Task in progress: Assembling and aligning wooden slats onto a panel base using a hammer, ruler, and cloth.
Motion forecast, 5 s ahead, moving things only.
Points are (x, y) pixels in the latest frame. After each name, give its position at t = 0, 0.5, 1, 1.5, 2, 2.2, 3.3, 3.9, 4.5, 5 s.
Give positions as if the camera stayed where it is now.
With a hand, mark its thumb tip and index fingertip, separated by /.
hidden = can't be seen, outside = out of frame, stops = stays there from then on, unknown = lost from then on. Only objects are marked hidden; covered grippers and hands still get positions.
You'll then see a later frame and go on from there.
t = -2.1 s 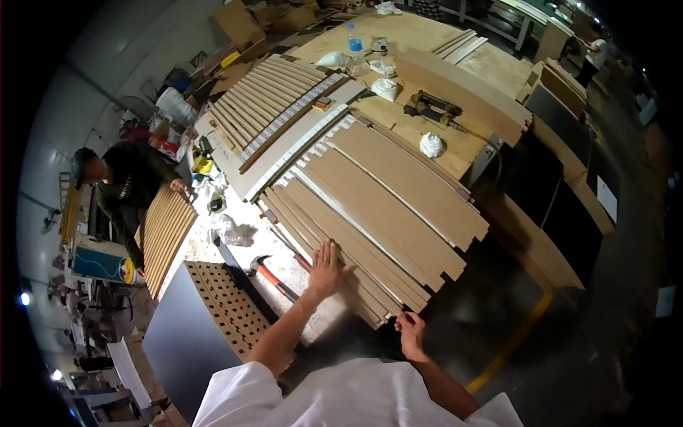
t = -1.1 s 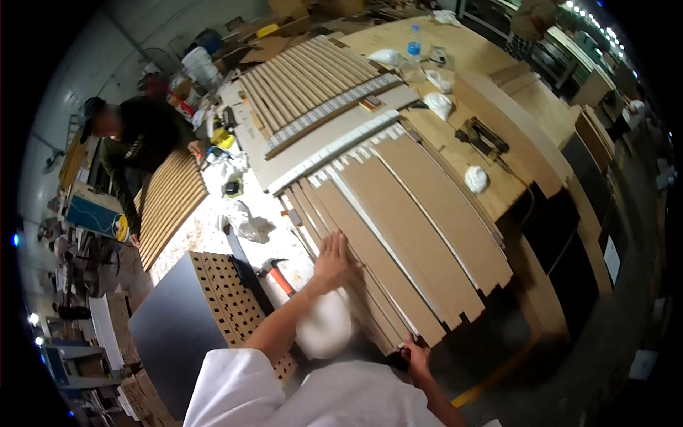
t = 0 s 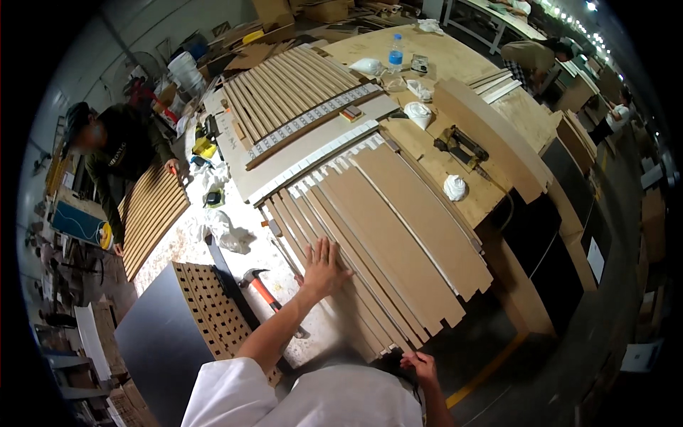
narrow wooden slat: (340, 265) (334, 260) (324, 258) (338, 254) (349, 249) (349, 249) (349, 249) hidden hidden hidden
narrow wooden slat: hidden hidden hidden hidden hidden hidden hidden hidden (407, 240) (395, 232)
left hand: (352, 272)/(331, 242) (338, 254)/(317, 225) (348, 264)/(327, 232) (372, 274)/(348, 243) (365, 272)/(336, 235) (365, 272)/(339, 233) unknown
right hand: (410, 354)/(404, 357) (399, 341)/(399, 345) (393, 334)/(395, 335) (407, 335)/(404, 337) (401, 330)/(401, 337) (403, 328)/(403, 334) (414, 326)/(414, 331) (459, 321)/(455, 319) (456, 315)/(452, 315) (453, 311)/(451, 314)

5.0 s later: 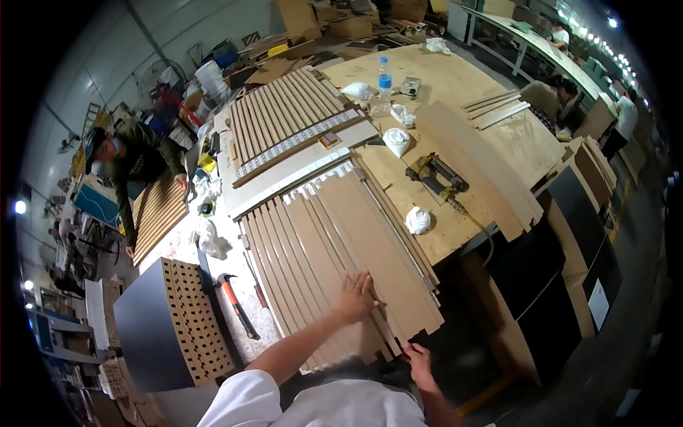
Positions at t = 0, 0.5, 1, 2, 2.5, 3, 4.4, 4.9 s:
narrow wooden slat: (349, 259) (346, 261) (344, 262) (343, 256) (336, 258) (333, 260) (462, 200) (472, 157)
left hand: (375, 303)/(366, 275) (364, 283)/(346, 254) (365, 293)/(348, 261) (353, 280)/(332, 246) (345, 265)/(324, 232) (337, 255)/(315, 225) (411, 266)/(414, 259) (335, 326)/(336, 324)
right hand: (402, 344)/(401, 347) (391, 340)/(392, 341) (397, 346)/(395, 349) (386, 350)/(387, 352) (386, 348)/(384, 351) (382, 344)/(379, 348) (496, 292)/(492, 299) (525, 232)/(519, 241)

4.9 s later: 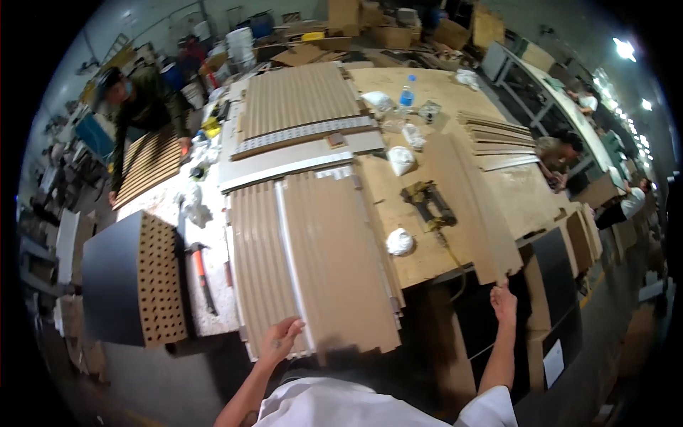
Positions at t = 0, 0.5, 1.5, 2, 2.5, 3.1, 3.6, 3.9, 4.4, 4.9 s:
left hand: (301, 322)/(302, 320) (306, 294)/(303, 270) (309, 292)/(303, 261) unknown
right hand: (505, 284)/(497, 290) (332, 370)/(325, 368) (326, 360)/(325, 367) (327, 346)/(327, 349) (330, 349)/(332, 352) (327, 353)/(335, 353) (332, 352)/(333, 357) (337, 350)/(339, 353) (346, 342)/(342, 345) (363, 350)/(358, 349)

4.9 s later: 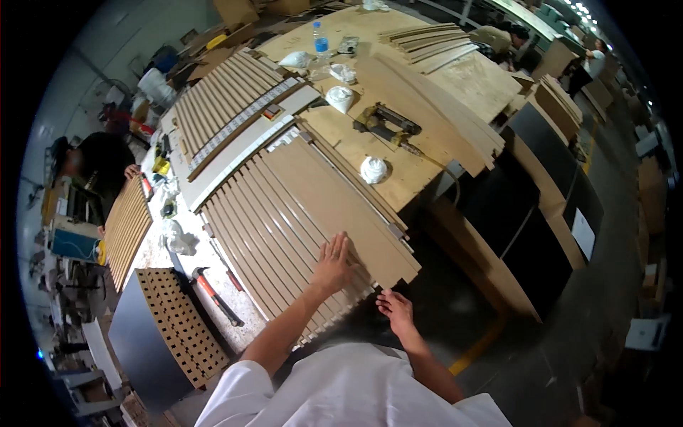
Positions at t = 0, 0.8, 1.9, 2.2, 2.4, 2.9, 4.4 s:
narrow wooden slat: (321, 217) (324, 218) (333, 208) (333, 208) (333, 208) (358, 198) (371, 173)
left hand: (356, 267)/(344, 239) (338, 233)/(325, 229) (341, 256)/(343, 261) (344, 258)/(347, 260) (349, 260)/(351, 263) (370, 214)/(372, 220) (344, 211)/(345, 219)
right hand: (388, 292)/(384, 294) (390, 300)/(385, 304) (419, 275)/(418, 280) (402, 296)/(398, 299) (395, 289)/(391, 293) (423, 277)/(420, 281) (404, 284)/(404, 287)

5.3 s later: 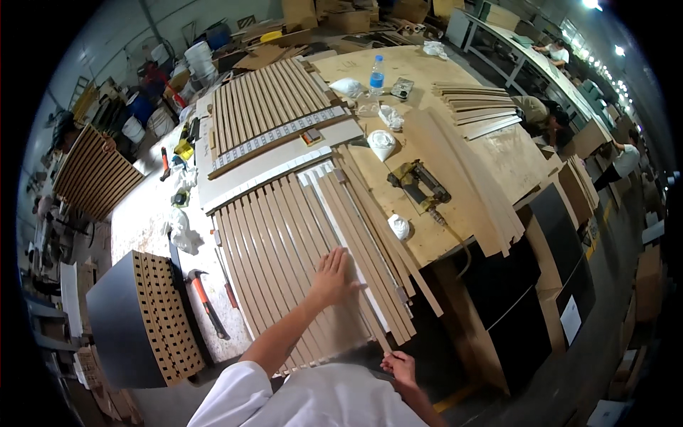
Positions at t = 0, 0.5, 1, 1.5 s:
left hand: (361, 284)/(345, 253) (354, 277)/(337, 244) (354, 258)/(343, 231) (363, 275)/(347, 242)
right hand: (388, 352)/(386, 356) (382, 346)/(380, 353) (387, 332)/(384, 335) (391, 337)/(389, 340)

